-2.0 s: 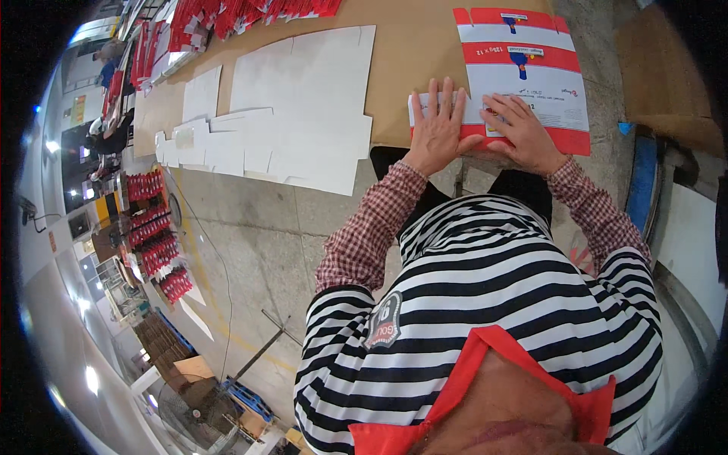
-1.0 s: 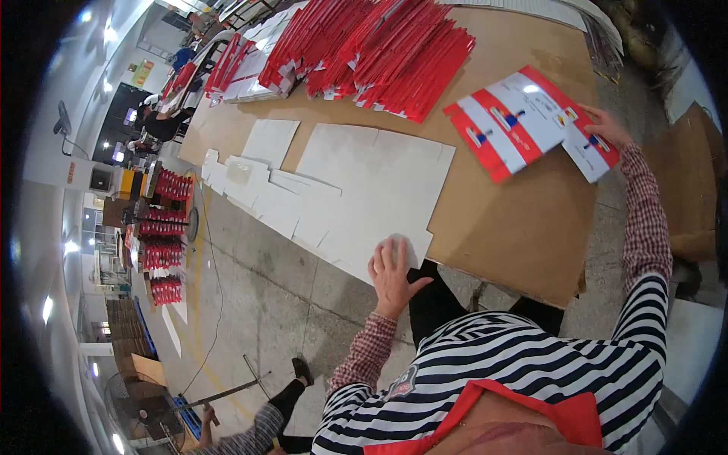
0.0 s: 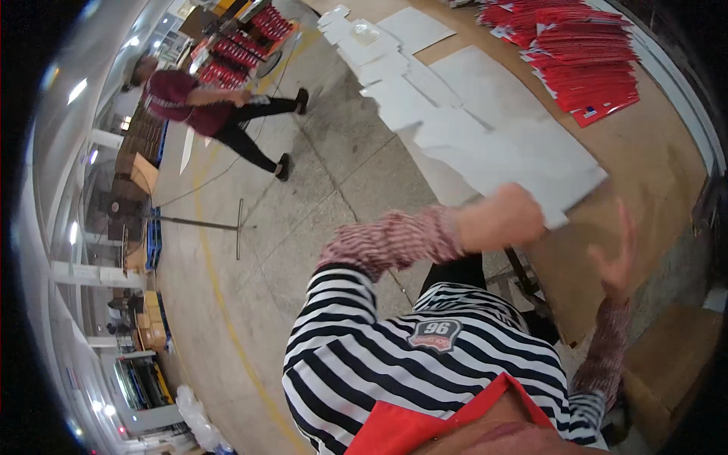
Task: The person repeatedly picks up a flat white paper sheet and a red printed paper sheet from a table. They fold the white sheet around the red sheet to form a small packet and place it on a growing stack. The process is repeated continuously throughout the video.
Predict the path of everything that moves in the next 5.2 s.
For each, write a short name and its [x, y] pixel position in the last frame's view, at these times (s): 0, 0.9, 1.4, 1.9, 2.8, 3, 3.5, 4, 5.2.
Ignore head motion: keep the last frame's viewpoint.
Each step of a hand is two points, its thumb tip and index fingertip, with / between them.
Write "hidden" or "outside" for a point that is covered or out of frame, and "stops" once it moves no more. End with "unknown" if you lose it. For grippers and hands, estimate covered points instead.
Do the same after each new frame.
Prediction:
red and white carton blank: [506, 159] [569, 252] [582, 258] [589, 267] [598, 262] [593, 256] [596, 285] [599, 286] [625, 270]
left hand: [521, 234]/[517, 230] [546, 292]/[575, 276] [546, 269]/[559, 237] [540, 318]/[581, 285] [544, 228]/[543, 212] [519, 225]/[526, 209] [495, 236]/[489, 202] [534, 259]/[540, 238] [567, 261]/[583, 242]
right hand: [596, 236]/[614, 203] [585, 307]/[601, 289] [573, 305]/[583, 289] [603, 359]/[615, 355] [572, 284]/[590, 265] [561, 272]/[572, 258] [534, 290]/[542, 267] [535, 294]/[543, 268] [607, 344]/[608, 330]

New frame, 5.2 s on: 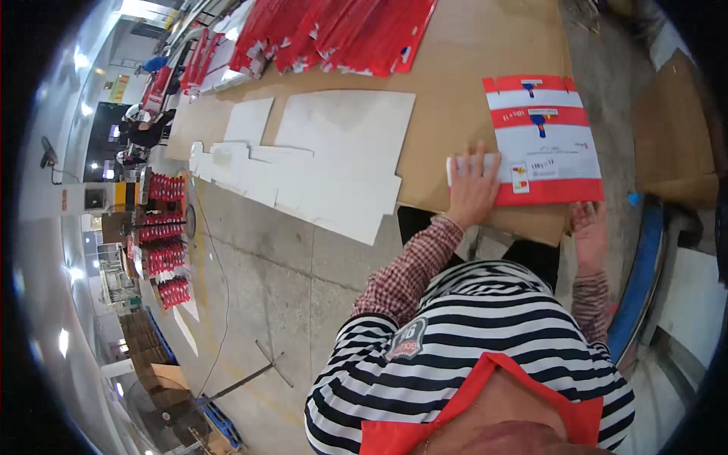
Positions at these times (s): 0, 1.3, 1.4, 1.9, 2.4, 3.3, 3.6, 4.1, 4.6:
red and white carton blank: [537, 146] [423, 35] [418, 39] stops
red and white carton blank: [336, 159] [336, 159] [336, 159] [332, 153] [495, 170] [509, 164] [517, 171] [513, 141] [518, 151]
left hand: [498, 182]/[496, 154] [461, 175]/[443, 150] [458, 177]/[444, 154] [374, 220]/[373, 207] [502, 238]/[507, 209] [470, 181]/[463, 166] [519, 224]/[522, 187] [499, 239]/[494, 195] [470, 221]/[479, 186]
right hand: [599, 206]/[591, 192] [429, 40]/[439, 35] [422, 45]/[431, 39] [505, 124]/[499, 114] [577, 213]/[576, 205] [530, 210]/[526, 189] [569, 205]/[584, 177] [530, 179]/[524, 141] [540, 191]/[519, 163]

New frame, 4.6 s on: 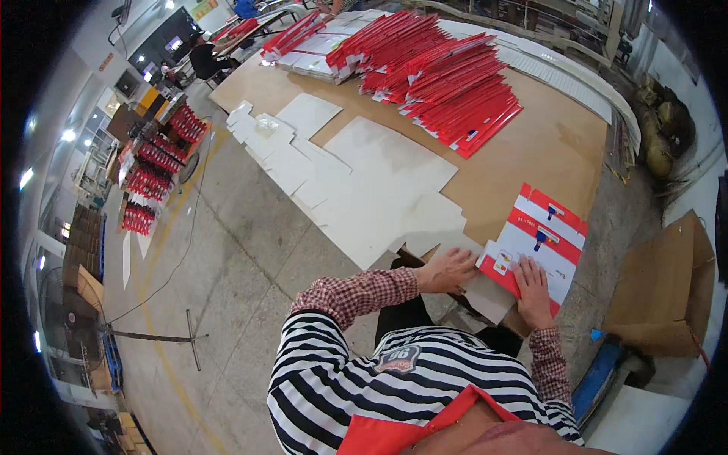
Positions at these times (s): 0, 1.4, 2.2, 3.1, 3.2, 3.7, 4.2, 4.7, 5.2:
red and white carton blank: [523, 253] [523, 265] [531, 270] [545, 262] [547, 260] [551, 210] [492, 132] [493, 153] [493, 153]
red and white carton blank: hidden [370, 185] [370, 185] [370, 185] [370, 185] [370, 185] [370, 185] [372, 187] [484, 264]
left hand: [458, 294]/[479, 268] [406, 298]/[424, 280] [472, 306]/[486, 261] [492, 273]/[494, 238] [496, 257]/[498, 229] [497, 268]/[501, 238] [457, 261]/[452, 233] [377, 259]/[377, 245] [475, 307]/[485, 290]
right hand: [526, 291]/[519, 262] [470, 307]/[469, 282] [481, 316]/[479, 285] [492, 305]/[500, 277] [504, 306]/[512, 282] [540, 279]/[553, 262] [484, 140]/[496, 134] [522, 215]/[522, 204] [545, 322]/[543, 313]

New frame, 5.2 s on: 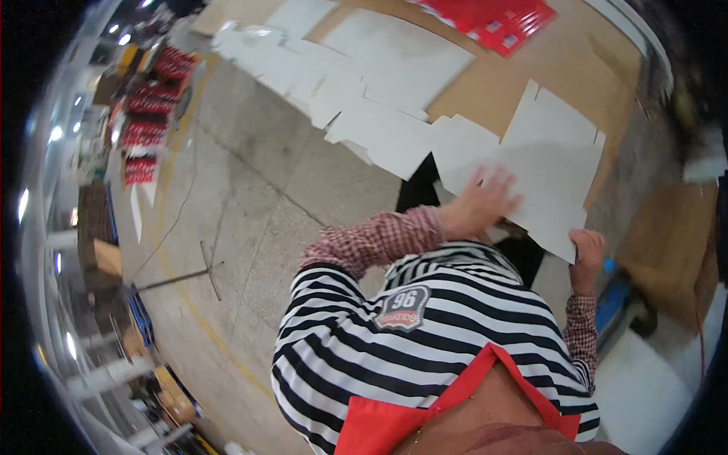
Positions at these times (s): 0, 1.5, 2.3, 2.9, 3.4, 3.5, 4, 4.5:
red and white carton blank: [512, 165] [579, 212] [551, 165] [552, 168] [544, 172] [544, 173] [547, 177] [569, 177]
left hand: [501, 213]/[512, 195] [532, 270]/[563, 232] [465, 158]/[463, 149] [462, 183]/[472, 163] [430, 177]/[423, 154] [429, 173]/[403, 154] [433, 155]/[429, 151] [496, 215]/[506, 151]
right hand: [572, 242]/[572, 231] [589, 247]/[604, 242] [531, 209]/[549, 182] [494, 179]/[504, 153] [491, 215]/[492, 186] [490, 214]/[490, 185] [491, 212]/[490, 186] [525, 215]/[527, 181]

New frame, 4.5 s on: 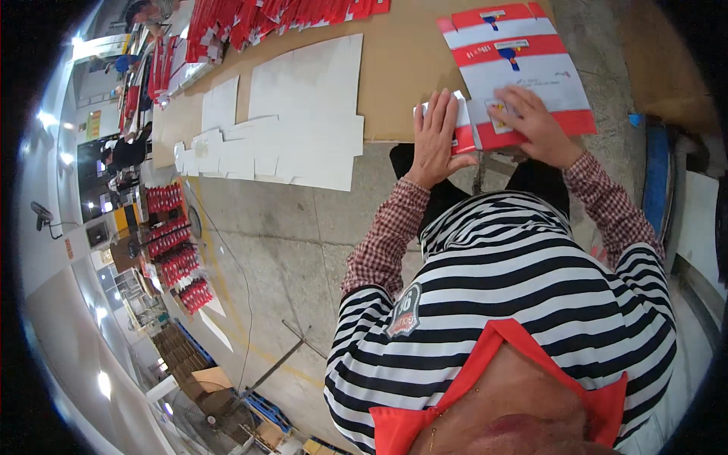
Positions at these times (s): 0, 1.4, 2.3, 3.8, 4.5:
red and white carton blank: [514, 82] [519, 32] outside stops
red and white carton blank: [298, 111] [298, 111] [298, 111] [490, 81] [506, 89]
left hand: [483, 161]/[452, 95] [485, 107]/[473, 72] [447, 109]/[433, 93] [494, 119]/[492, 100] [510, 148]/[504, 113]
right hand: [515, 138]/[491, 108] [506, 103]/[513, 85] outside [567, 96]/[574, 74] [531, 130]/[524, 105]

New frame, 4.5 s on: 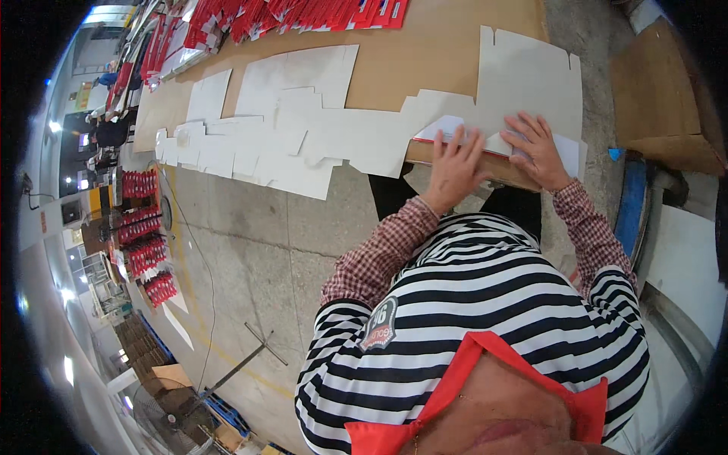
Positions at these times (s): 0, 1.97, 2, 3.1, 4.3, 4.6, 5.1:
red and white carton blank: [489, 117] [486, 120] [488, 120] [507, 112] [463, 108] outside outside
red and white carton blank: hidden [282, 119] [282, 119] [282, 119] [282, 119] [282, 119] [268, 133]
left hand: [486, 173]/[483, 139] [387, 182]/[357, 165] [387, 174]/[344, 162] [468, 170]/[449, 114] [395, 124]/[372, 104] [419, 121]/[399, 99] [350, 148]/[339, 138]
right hand: [508, 157]/[504, 133] [460, 178]/[450, 157] [461, 178]/[451, 158] [489, 180]/[480, 138] [533, 121]/[522, 96] outside [486, 55]/[482, 51]

